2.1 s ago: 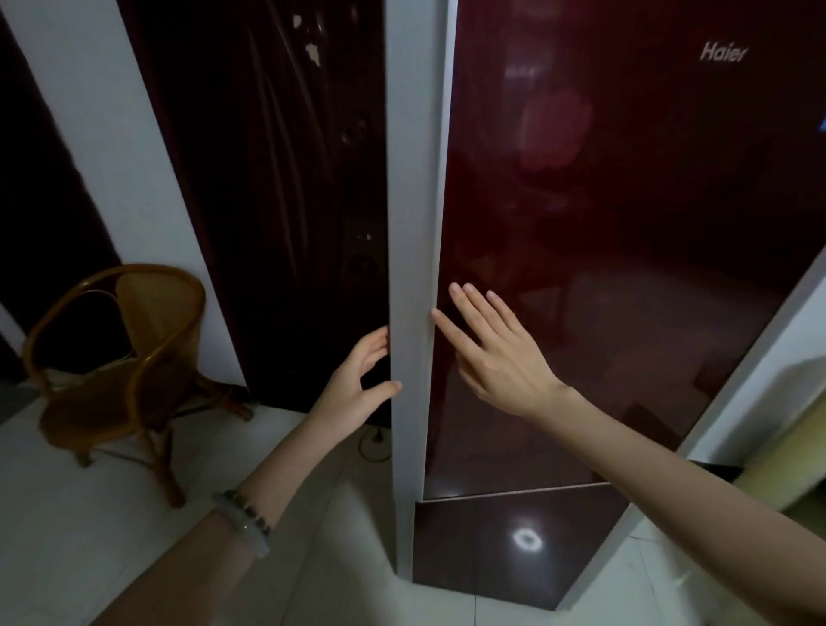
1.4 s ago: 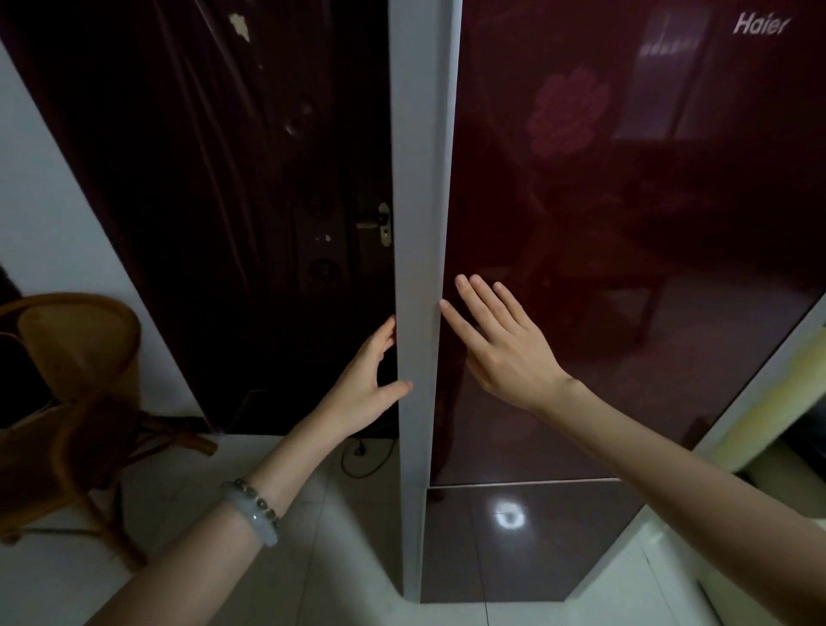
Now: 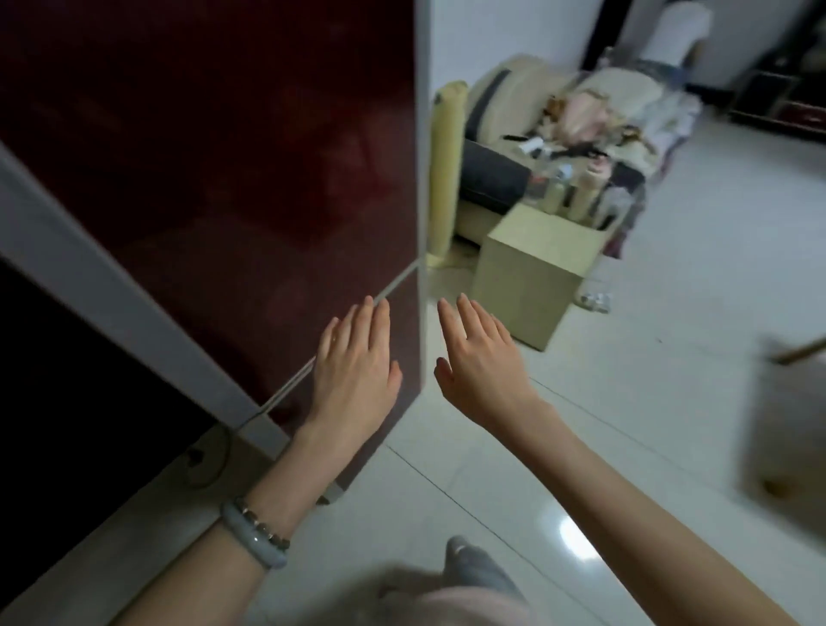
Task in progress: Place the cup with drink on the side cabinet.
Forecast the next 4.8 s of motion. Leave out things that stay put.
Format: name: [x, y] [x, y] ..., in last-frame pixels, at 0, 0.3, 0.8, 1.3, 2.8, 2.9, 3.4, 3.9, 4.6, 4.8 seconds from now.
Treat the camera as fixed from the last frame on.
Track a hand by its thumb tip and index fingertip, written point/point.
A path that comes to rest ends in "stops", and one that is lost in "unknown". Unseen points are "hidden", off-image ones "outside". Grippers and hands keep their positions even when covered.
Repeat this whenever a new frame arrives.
left hand: [389, 380]/[375, 313] [567, 381]/[574, 315] outside outside outside outside outside outside outside outside
right hand: [449, 373]/[452, 311] [630, 420]/[654, 362] outside outside outside outside outside outside outside outside

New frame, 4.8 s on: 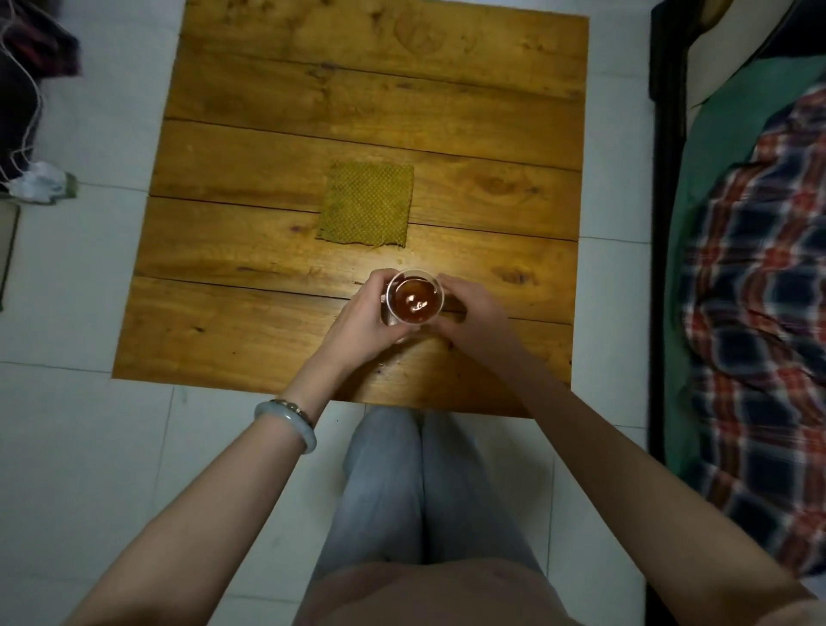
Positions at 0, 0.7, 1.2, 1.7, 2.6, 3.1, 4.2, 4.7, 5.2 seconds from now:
clear plastic cup of amber drink: [414, 298] [50, 211] outside hidden outside outside outside outside outside
left hand: [425, 326]/[401, 276] [120, 298]/outside unknown
right hand: [425, 317]/[436, 277] [90, 310]/[0, 132] unknown

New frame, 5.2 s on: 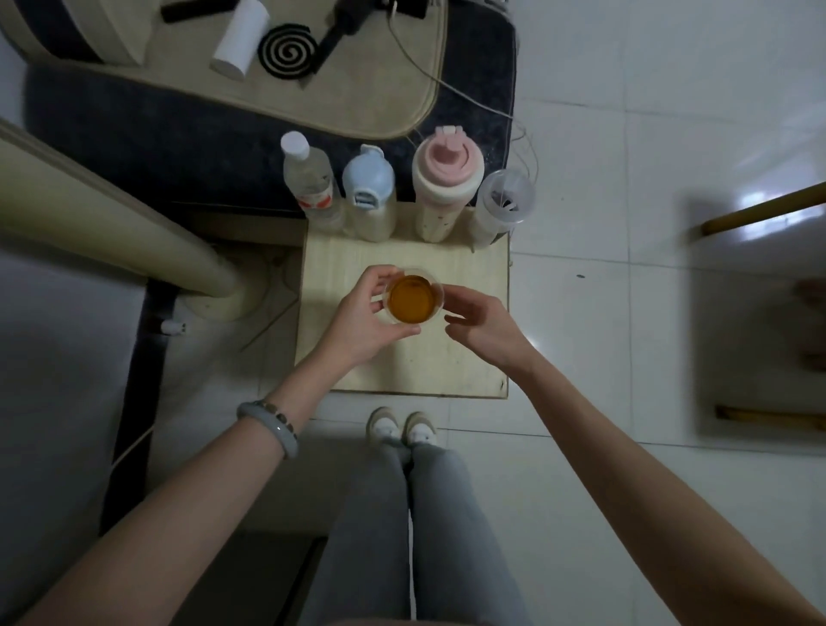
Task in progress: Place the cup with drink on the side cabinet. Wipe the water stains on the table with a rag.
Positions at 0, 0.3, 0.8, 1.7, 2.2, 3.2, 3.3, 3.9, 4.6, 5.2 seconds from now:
clear plastic cup of amber drink: [412, 298] [412, 313] [412, 313] [514, 413] outside hidden hidden hidden hidden hidden
left hand: [421, 332]/[402, 276] [418, 341]/[404, 296] [417, 339]/[404, 293] [578, 379]/[653, 269] outside outside outside outside outside outside
right hand: [454, 333]/[429, 290] [442, 339]/[423, 308] [441, 338]/[425, 308] [791, 441]/outside outside outside outside outside outside outside

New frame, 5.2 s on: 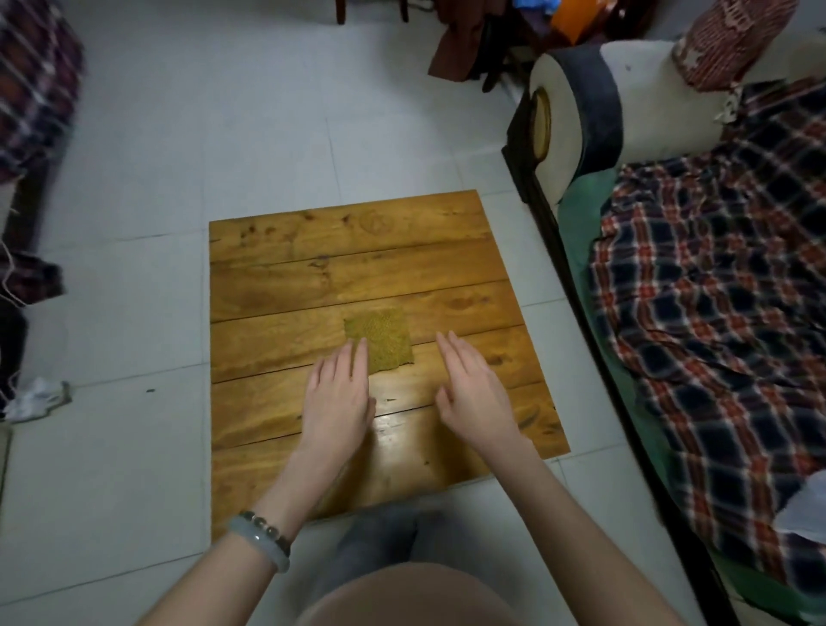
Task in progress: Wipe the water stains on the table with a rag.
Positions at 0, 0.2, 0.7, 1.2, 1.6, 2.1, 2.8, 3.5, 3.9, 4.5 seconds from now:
yellow-green rag: [379, 339] [379, 339] [379, 339] [375, 338] [374, 333] [395, 330] [500, 370] [480, 382] [488, 387] [511, 407]
left hand: [368, 416]/[355, 348] [360, 380]/[344, 324] [370, 365]/[353, 332] [375, 371]/[354, 347] [368, 397]/[344, 356] [389, 403]/[353, 372] [440, 435]/[409, 406] [453, 431]/[419, 410] [486, 409]/[463, 376] [510, 407]/[491, 401]
right hand: [444, 381]/[441, 329] [429, 346]/[419, 301] [400, 342]/[385, 316] [369, 365]/[358, 338] [372, 351]/[364, 339] [413, 313]/[394, 320] [497, 371]/[493, 362] [489, 360]/[494, 347] [500, 368]/[493, 362] [514, 375]/[511, 373]

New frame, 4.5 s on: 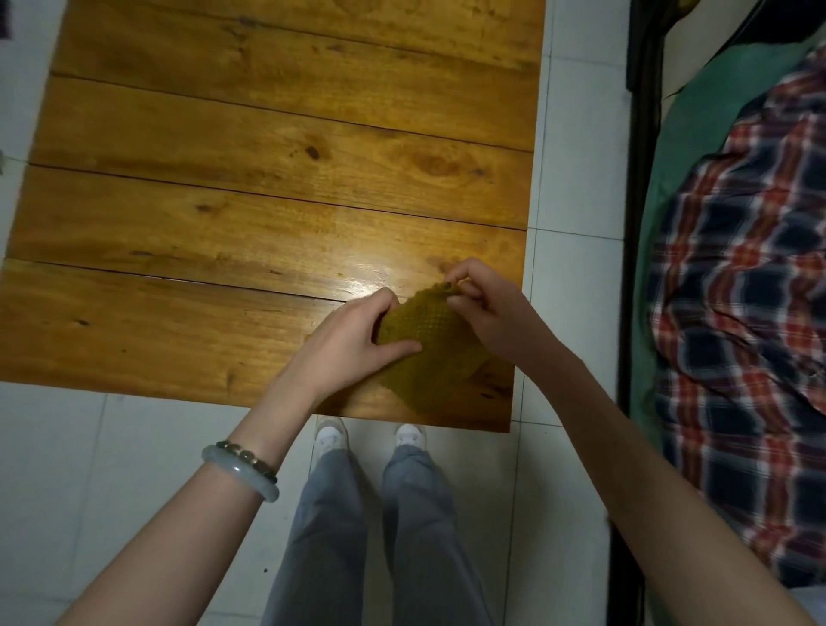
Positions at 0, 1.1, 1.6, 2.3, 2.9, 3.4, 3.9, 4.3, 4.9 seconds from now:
yellow-green rag: [430, 346] [309, 291] [306, 268] [277, 299] [303, 214] [325, 167] [297, 187] [225, 258] [277, 281]
left hand: [420, 346]/[395, 325] [278, 357]/[226, 290] [265, 381]/[214, 299] [244, 379]/[202, 317] [218, 318]/[174, 259] [195, 315]/[162, 254] [196, 325]/[158, 250] [192, 329]/[142, 251] [197, 325]/[152, 244]
right hand: [450, 297]/[444, 291] [284, 326]/[279, 290] [264, 294]/[276, 251] [248, 337]/[241, 297] [262, 232]/[278, 198] [295, 193]/[306, 158] [273, 227]/[277, 194] [221, 301]/[202, 268] [254, 318]/[246, 276]

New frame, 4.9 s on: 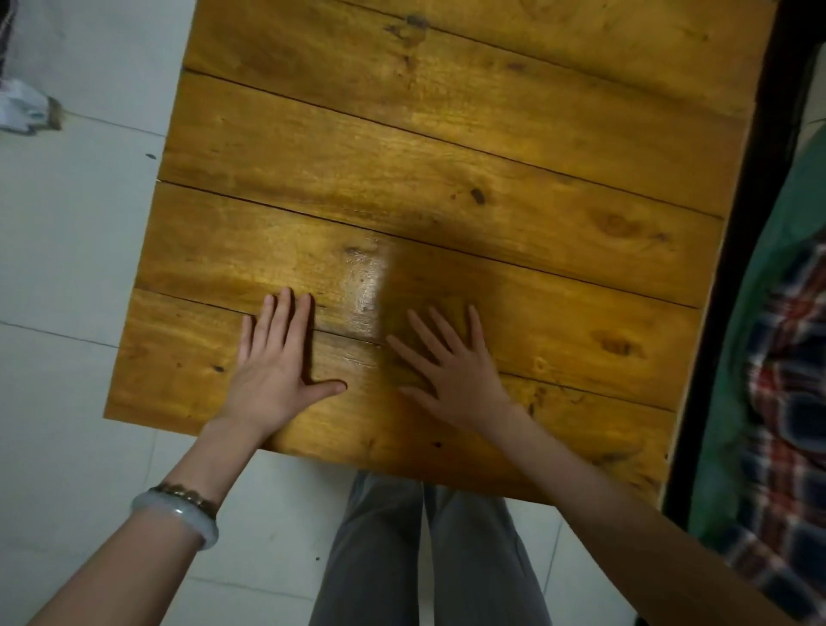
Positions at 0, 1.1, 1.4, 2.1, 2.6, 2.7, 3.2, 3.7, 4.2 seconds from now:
yellow-green rag: [434, 346] [513, 376] [540, 421] [443, 405] [439, 401] [449, 397] [446, 252] [440, 242] [440, 242]
left hand: [347, 388]/[303, 293] [383, 408]/[353, 309] [371, 443]/[352, 340] [407, 403]/[391, 348] [408, 407]/[387, 376] [416, 405]/[400, 376] [405, 266]/[401, 222] [417, 256]/[396, 199] [434, 276]/[402, 227]
right hand: [403, 383]/[394, 333] [465, 377]/[487, 337] [496, 441]/[505, 395] [508, 401]/[512, 390] [482, 390]/[490, 386] [491, 384]/[501, 381] [503, 231]/[510, 224] [457, 263]/[477, 218] [461, 277]/[467, 226]

